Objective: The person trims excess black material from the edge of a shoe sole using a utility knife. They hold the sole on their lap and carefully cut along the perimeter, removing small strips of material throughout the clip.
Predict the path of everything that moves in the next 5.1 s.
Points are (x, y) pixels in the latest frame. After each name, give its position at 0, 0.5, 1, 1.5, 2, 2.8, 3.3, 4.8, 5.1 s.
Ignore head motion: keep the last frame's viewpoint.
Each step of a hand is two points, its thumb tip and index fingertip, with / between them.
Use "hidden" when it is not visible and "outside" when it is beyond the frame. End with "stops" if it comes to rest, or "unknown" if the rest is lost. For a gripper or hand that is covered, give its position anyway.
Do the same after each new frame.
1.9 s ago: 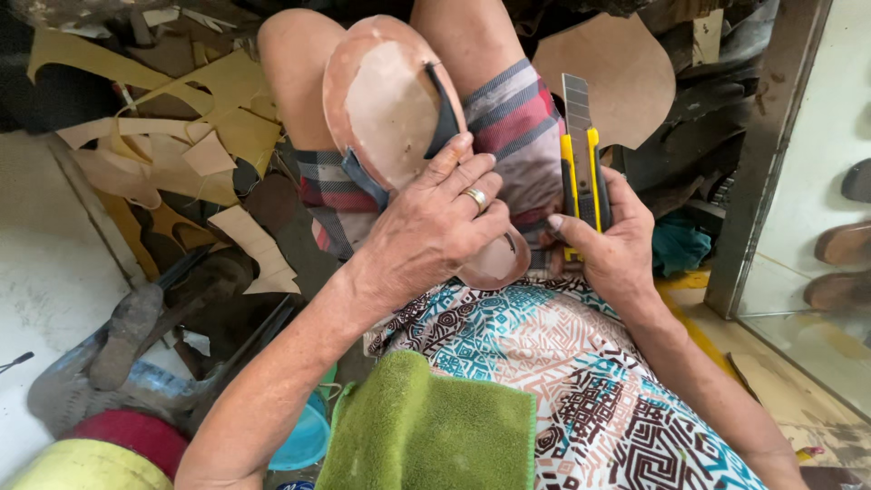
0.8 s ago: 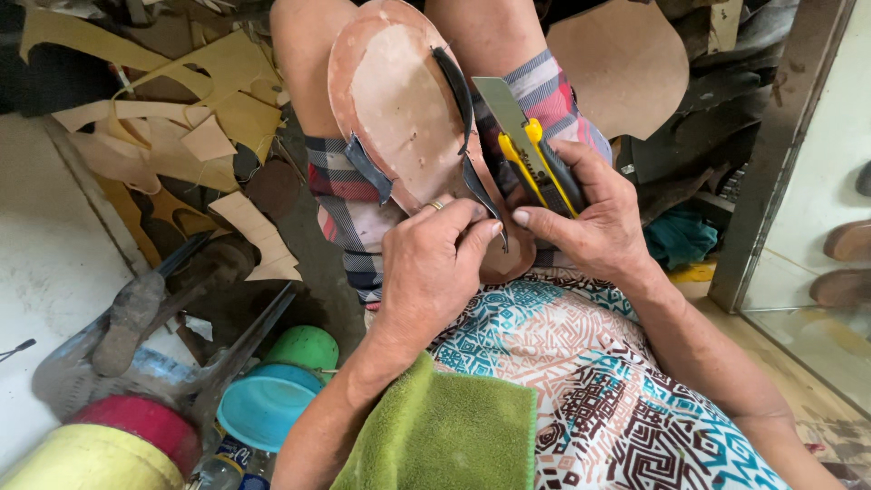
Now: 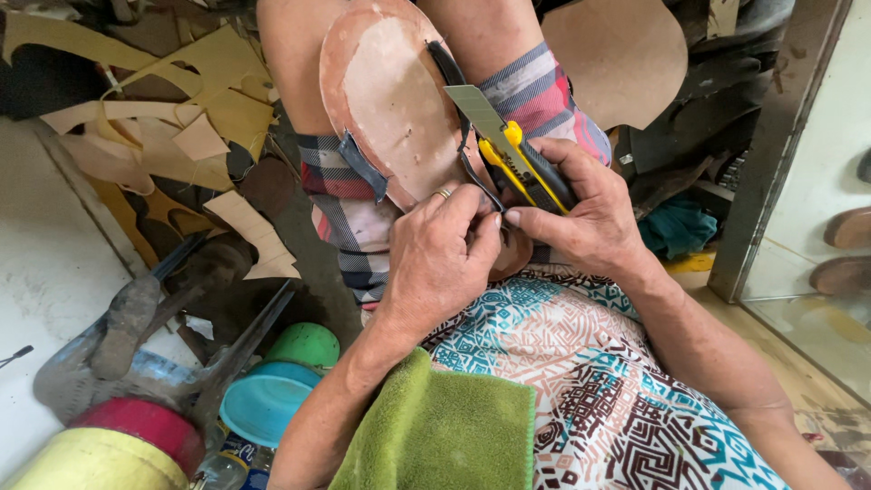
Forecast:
yellow and black utility knife: (514, 158) (523, 154) (515, 158) (508, 159) (534, 141) (513, 152) (524, 129) (531, 221) (530, 221)
left hand: (496, 218)/(484, 215) (504, 219)/(482, 226) (497, 219)/(477, 231) (495, 216)/(480, 237) (489, 220)/(471, 248) (493, 207)/(471, 219) (485, 211)/(465, 234) (491, 205)/(481, 211) (488, 205)/(481, 214)
right hand: (509, 211)/(526, 155) (514, 206)/(536, 151) (499, 219)/(520, 156) (508, 211)/(532, 142) (514, 202)/(548, 140) (510, 209)/(540, 132) (512, 190)/(543, 130) (535, 254)/(546, 200) (534, 257)/(543, 198)

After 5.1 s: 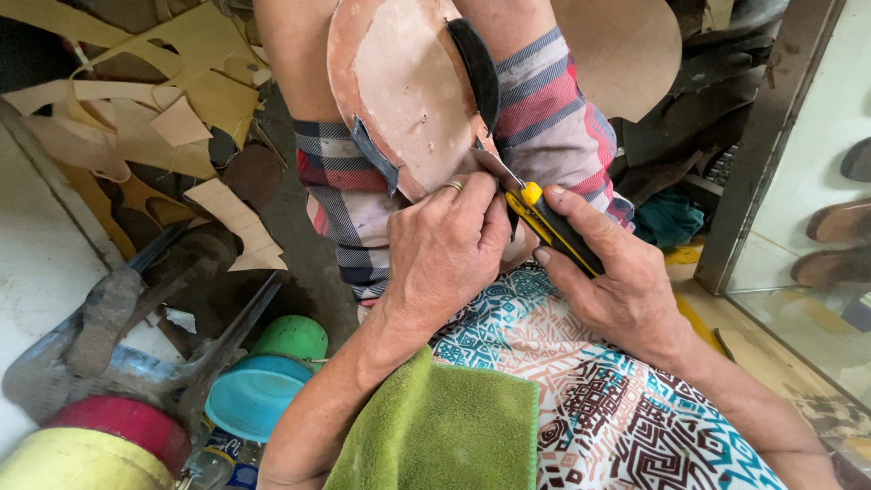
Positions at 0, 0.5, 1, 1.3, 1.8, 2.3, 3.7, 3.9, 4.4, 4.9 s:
left hand: (498, 198)/(490, 207) (500, 198)/(487, 208) (502, 203)/(486, 207) (504, 201)/(490, 184) (497, 198)/(488, 176) (492, 197)/(487, 176) (498, 195)/(490, 175) (492, 197)/(489, 176) (490, 197)/(488, 178) (496, 195)/(490, 195)
right hand: (542, 252)/(555, 192) (553, 258)/(565, 204) (551, 251)/(568, 197) (554, 249)/(571, 193) (554, 251)/(572, 195) (551, 252)/(565, 198) (553, 252)/(569, 195) stops

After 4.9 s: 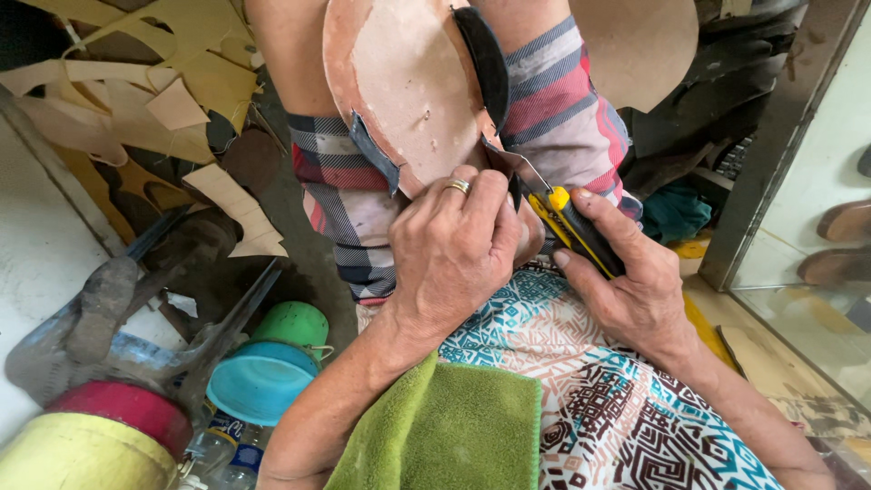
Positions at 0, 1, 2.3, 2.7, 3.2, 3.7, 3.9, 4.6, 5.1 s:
yellow and black utility knife: (562, 216) (565, 174) (552, 133) stops
right hand: (562, 252)/(583, 196) (547, 216)/(587, 156) (534, 184)/(579, 119) stops

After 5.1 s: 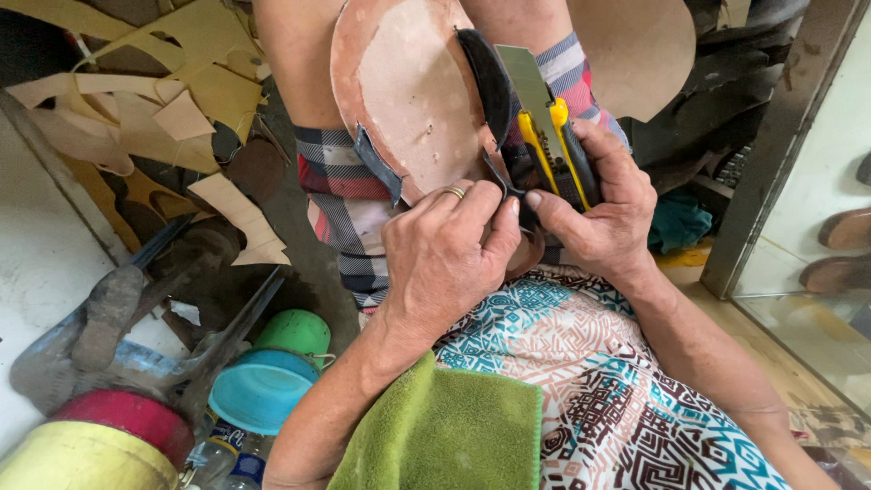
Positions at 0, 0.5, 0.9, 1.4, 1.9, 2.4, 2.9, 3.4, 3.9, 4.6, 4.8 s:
yellow and black utility knife: (550, 139) (549, 138) (549, 138) (554, 151) (563, 215) (575, 218) (577, 236) (578, 216) (539, 130) (564, 178) (557, 216)
left hand: (517, 202)/(491, 217) (509, 204)/(488, 213) (507, 210)/(490, 212) (504, 204)/(490, 214) (504, 203)/(492, 209) (506, 204)/(494, 206) (506, 203)/(491, 217) (513, 192)/(497, 210) (503, 202)/(484, 220) (501, 186)/(487, 200) (506, 183)/(494, 198)
right hand: (535, 191)/(578, 127) (534, 190)/(578, 127) (536, 191)/(577, 128) (544, 200)/(582, 140) (553, 251)/(581, 197) (573, 252)/(596, 193) (579, 274)/(604, 218) (564, 252)/(605, 192) (539, 173)/(573, 105) (552, 225)/(605, 154) (566, 267)/(582, 202)

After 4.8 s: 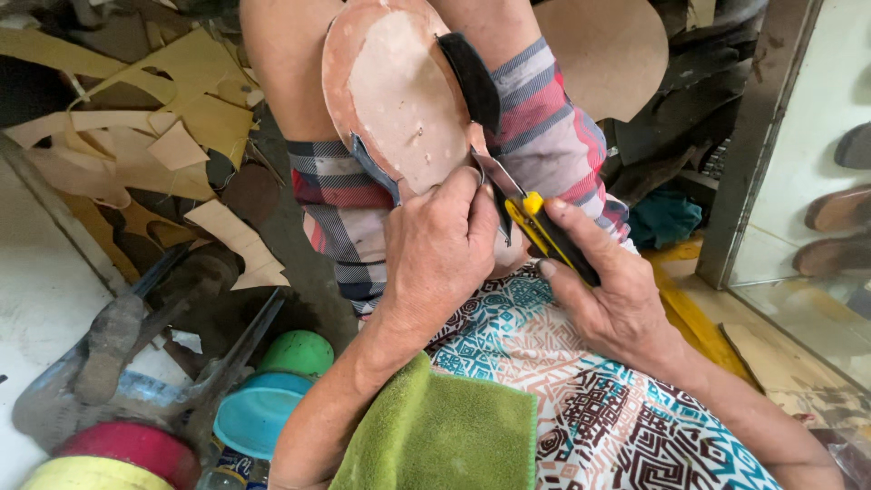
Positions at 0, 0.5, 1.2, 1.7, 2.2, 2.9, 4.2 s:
yellow and black utility knife: (536, 220) (543, 229) (540, 227) (522, 208) (593, 175) (496, 116) (518, 141)
left hand: (483, 191)/(473, 207) (491, 188)/(477, 204) (493, 190)/(479, 206) (491, 188)/(482, 204) (483, 197)/(469, 210) (470, 200)/(458, 217) (485, 204)/(461, 223)
right hand: (549, 270)/(560, 205) (553, 274)/(565, 216) (551, 274)/(560, 214) (531, 262)/(534, 197) (561, 230)/(597, 167) (512, 185)/(514, 102) (505, 208)/(536, 127)

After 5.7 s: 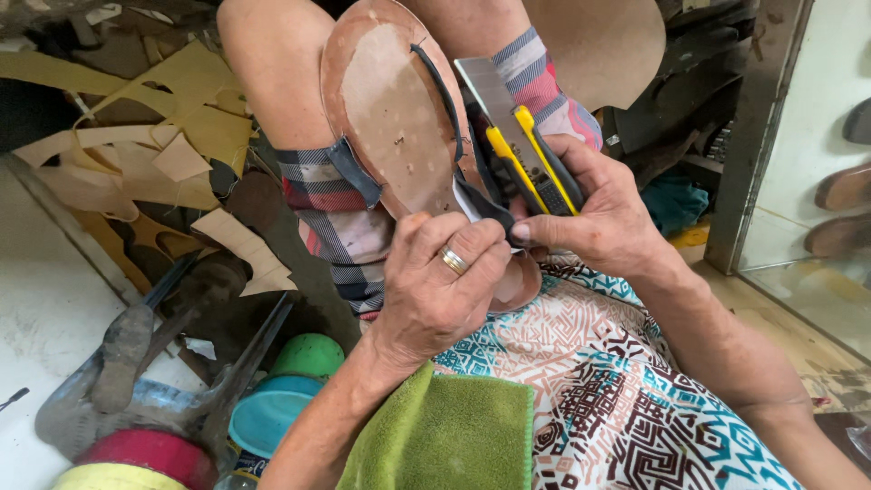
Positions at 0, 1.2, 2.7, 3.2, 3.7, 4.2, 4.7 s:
yellow and black utility knife: (525, 151) (594, 273) (592, 273) (584, 271) (584, 281) (599, 208) (529, 164)
left hand: (493, 254)/(505, 243) (510, 241)/(522, 245) (514, 238)/(523, 242) (519, 236)/(526, 239) (523, 243)/(524, 242) (506, 242)/(523, 239) (497, 257)/(508, 246)
right hand: (515, 233)/(518, 156) (614, 326)/(611, 258) (611, 326)/(603, 261) (604, 318)/(593, 255) (603, 330)/(594, 267) (574, 268)/(597, 191) (527, 224)/(541, 156)

